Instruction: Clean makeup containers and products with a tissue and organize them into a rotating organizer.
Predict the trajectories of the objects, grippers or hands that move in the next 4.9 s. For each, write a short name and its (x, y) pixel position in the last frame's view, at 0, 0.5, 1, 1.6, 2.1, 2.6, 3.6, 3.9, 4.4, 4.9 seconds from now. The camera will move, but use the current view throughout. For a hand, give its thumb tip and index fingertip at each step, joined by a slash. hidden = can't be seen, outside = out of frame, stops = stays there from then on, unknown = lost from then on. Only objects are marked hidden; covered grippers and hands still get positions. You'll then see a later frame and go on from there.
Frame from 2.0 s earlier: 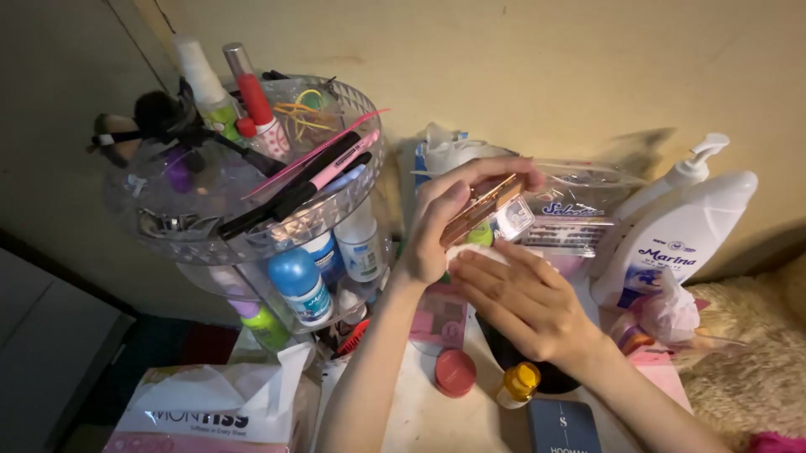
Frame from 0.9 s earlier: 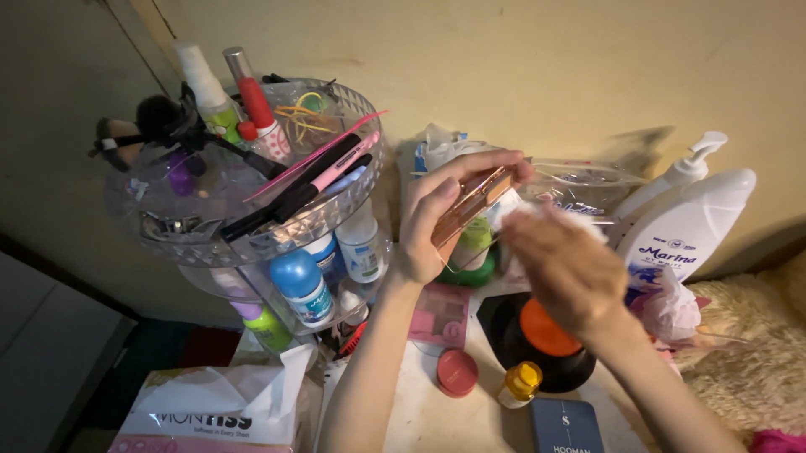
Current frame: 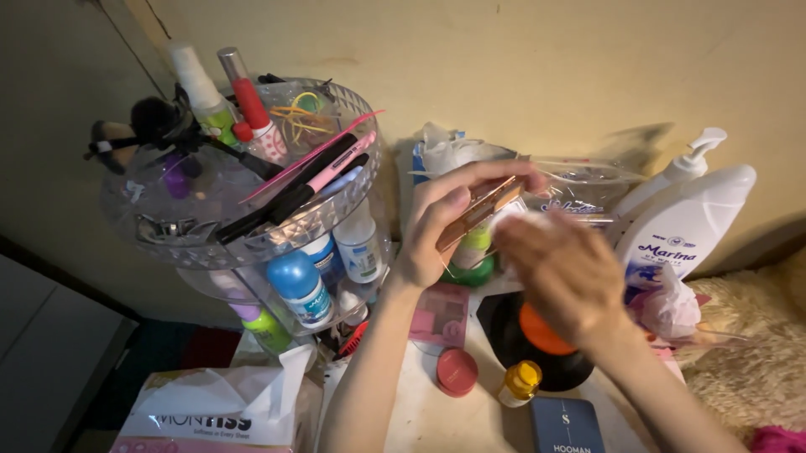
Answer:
brown eyeshadow palette with clear lid: (480, 215) (484, 211) (476, 206) (469, 201) (499, 212) (517, 240) (507, 239) (518, 250) (552, 228) (552, 230)
white tissue: (511, 221) (540, 209) (532, 215) (517, 237) (551, 243) (553, 231) (588, 239) (601, 230) (638, 229) (641, 227)
left hand: (460, 191)/(522, 174) (460, 185)/(524, 172) (439, 165)/(515, 162) (423, 156)/(503, 145) (455, 163)/(537, 159) (508, 193)/(569, 190) (484, 173)/(552, 161) (504, 214)/(566, 185) (524, 259)/(548, 207) (523, 251)/(546, 215)
right hand: (504, 250)/(507, 238) (533, 238)/(527, 228) (530, 240)/(521, 232) (507, 270)/(506, 266) (535, 269)/(538, 262) (571, 243)/(570, 251) (535, 275)/(551, 189) (545, 271)/(546, 232) (571, 243)/(589, 209) (576, 243)/(591, 222)

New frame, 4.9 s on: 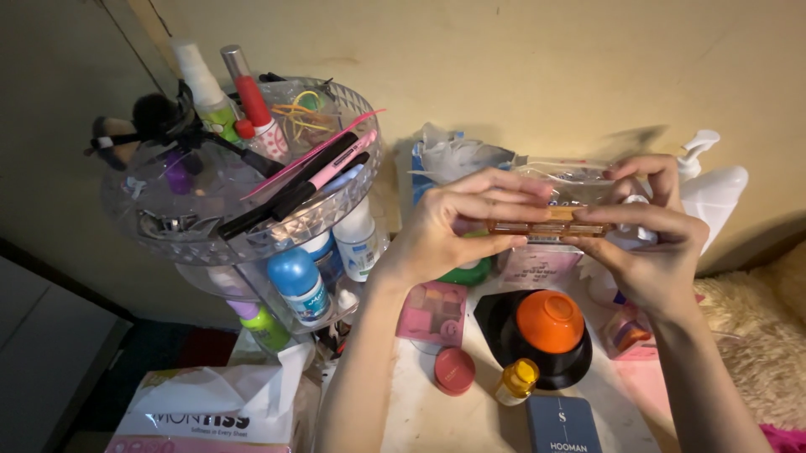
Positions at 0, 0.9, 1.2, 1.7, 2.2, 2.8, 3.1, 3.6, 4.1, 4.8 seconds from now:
brown eyeshadow palette with clear lid: (548, 226) (548, 193) (528, 192) (484, 215) (506, 233) (489, 227) (514, 225) (538, 237) (422, 250) (427, 285)
white tissue: (635, 224) (613, 241) (576, 256) (575, 203) (568, 219) (559, 237) (572, 227) (577, 244) (496, 250) (498, 282)
clear rotating makeup organizer: (264, 214) (264, 214) (264, 214) (264, 214) (264, 214) (264, 214) (264, 214) (264, 214) (264, 214) (282, 213)
left hand: (519, 248)/(541, 211) (521, 194)/(520, 160) (520, 178)/(538, 156) (488, 177)/(529, 180) (499, 179)/(546, 208) (483, 180)/(527, 204) (516, 207)/(505, 207) (538, 230)/(529, 210) (258, 323)/(222, 295) (327, 332)/(301, 283)
right hand: (571, 240)/(586, 219) (551, 221)/(574, 206) (531, 237)/(555, 220) (567, 217)/(617, 198) (485, 302)/(481, 284) (545, 225)/(542, 218) (572, 225)/(549, 210) (539, 263)/(533, 216) (460, 275)/(450, 229) (464, 305)/(447, 256)

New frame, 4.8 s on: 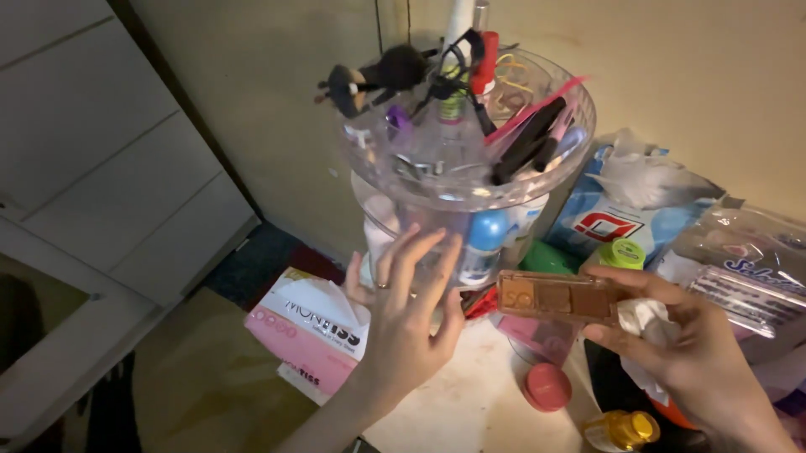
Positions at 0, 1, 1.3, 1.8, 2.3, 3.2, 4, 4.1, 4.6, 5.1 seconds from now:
brown eyeshadow palette with clear lid: (559, 298) (461, 290) (391, 265) (415, 283) (419, 293) (437, 312) (460, 249) (458, 234) (477, 223) (484, 214)
white tissue: (646, 328) (576, 284) (510, 226) (489, 234) (417, 225) hidden (628, 206) (635, 214) (612, 239) (593, 250)
clear rotating makeup organizer: (460, 174) (459, 184) (459, 184) (456, 180) (456, 183) (442, 178) (456, 180) stops
left hand: (455, 297)/(455, 242) (438, 325)/(422, 266) (379, 302)/(358, 240) (392, 315)/(385, 265) (398, 325)/(395, 271) (414, 343)/(411, 281) (446, 287)/(414, 247) (456, 265)/(419, 229) (478, 253)/(435, 189) (499, 282)/(493, 236)
right hand: (594, 335)/(593, 279) (541, 317)/(553, 243) (535, 239)/(539, 209) (485, 241)/(495, 223) (460, 259)/(428, 227) (567, 245)/(535, 211) (669, 221)/(619, 208) (683, 237)/(626, 219) (676, 264)/(628, 244) (642, 264)/(601, 255)

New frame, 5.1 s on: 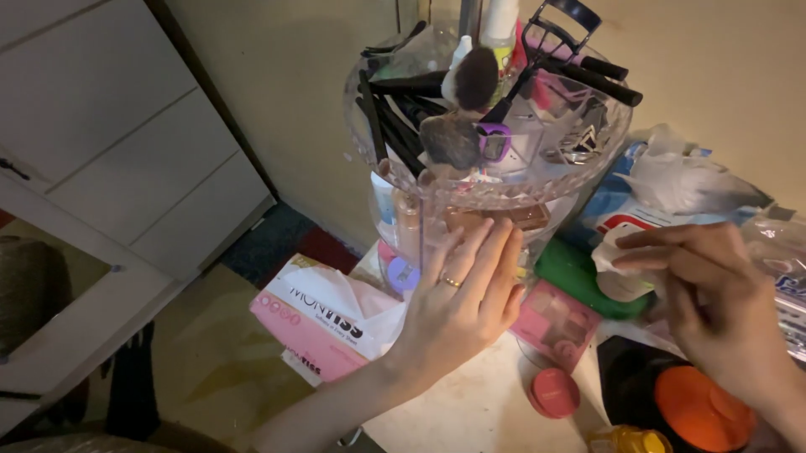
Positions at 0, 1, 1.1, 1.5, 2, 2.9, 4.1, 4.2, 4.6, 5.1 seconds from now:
white tissue: (620, 254) (726, 377) (729, 383) (750, 373) outside (801, 266) (758, 301) (749, 305) hidden hidden
round rose-pink compact: (555, 391) (547, 397) (549, 399) (604, 377) (799, 274) (710, 239) (696, 267) (701, 271) (579, 315) (560, 335)
left hand: (515, 283)/(511, 235) (538, 424)/(556, 378) (536, 417)/(556, 380) (606, 411)/(633, 357) (771, 320)/outside (698, 177)/(739, 214) (724, 215)/(748, 242) (726, 211)/(734, 237) (719, 236)/(728, 214) (739, 275)/(745, 241)
right hand: (673, 272)/(629, 260) (804, 401)/(742, 379) (801, 407)/(743, 385) outside/(781, 375) outside (785, 285)/outside (678, 296)/(748, 244) (675, 301)/(748, 249) (587, 348)/(597, 301) (546, 378)/(529, 322)

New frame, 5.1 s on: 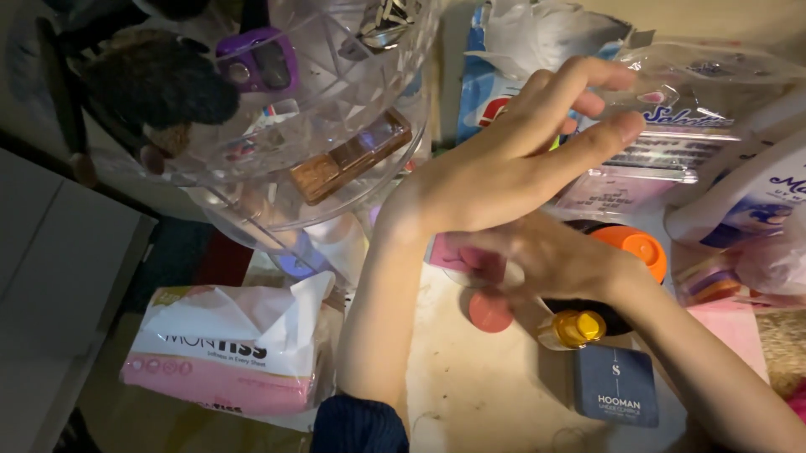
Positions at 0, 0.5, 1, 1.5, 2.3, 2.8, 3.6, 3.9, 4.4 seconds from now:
white tissue: hidden hidden (575, 219) (723, 140) (590, 142) (635, 126) (594, 159) (615, 138) (690, 127)
round coral-pink compact: (490, 310) (492, 313) (530, 233) (585, 131) (569, 123) (575, 135) (578, 135) (601, 131) (647, 105)
left hand: (624, 143)/(622, 90) (613, 134)/(615, 80) (612, 95)/(626, 65) (604, 54)/(640, 108) (582, 49)/(602, 95) (600, 79)/(611, 93) (596, 84)/(609, 96) (616, 90)/(631, 112) (640, 55)/(681, 55)
right hand: (485, 305)/(452, 254) (514, 334)/(462, 298) (553, 292)/(527, 209) (632, 195)/(713, 83) (576, 180)/(578, 165) (608, 155)/(630, 145) (567, 187)/(585, 174) (593, 166)/(613, 152) (652, 129)/(693, 108)

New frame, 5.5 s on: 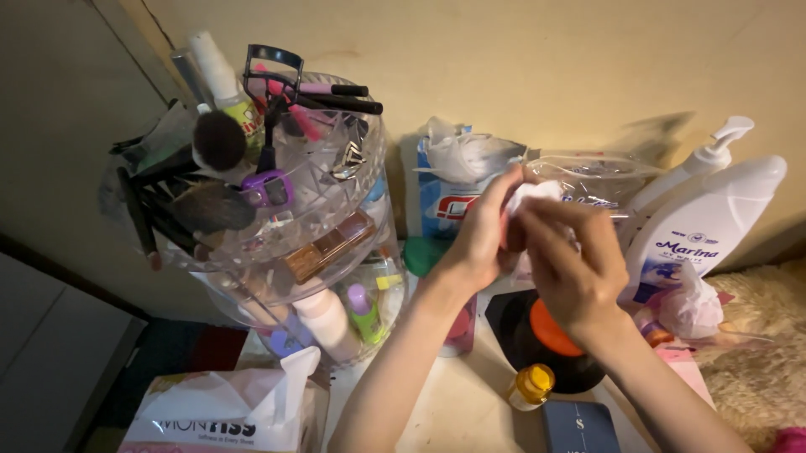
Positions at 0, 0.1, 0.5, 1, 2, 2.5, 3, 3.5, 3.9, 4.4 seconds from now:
white tissue: (534, 198) (517, 211) (523, 214) (519, 219) (523, 225) (519, 228) (519, 218) (558, 201) (537, 247) (529, 212)
round coral-pink compact: (513, 216) (520, 208) (510, 211) (520, 213) (528, 218) (525, 219) (520, 211) (536, 198) (515, 208) (510, 209)
left hand: (511, 167)/(534, 185) (512, 166)/(533, 194) (516, 173)/(526, 195) (524, 185)/(532, 190) (533, 190)/(542, 188) (533, 187)/(544, 182) (525, 180)/(537, 184) (528, 152)/(564, 147) (489, 157)/(526, 180) (503, 172)/(522, 179)
right hand: (534, 230)/(527, 211) (520, 242)/(515, 226) (515, 245)/(516, 230) (515, 251)/(511, 235) (514, 257)/(515, 246) (515, 259)/(514, 249) (504, 249)/(515, 239) (552, 221)/(567, 194) (552, 221)/(554, 206) (530, 247)/(524, 229)

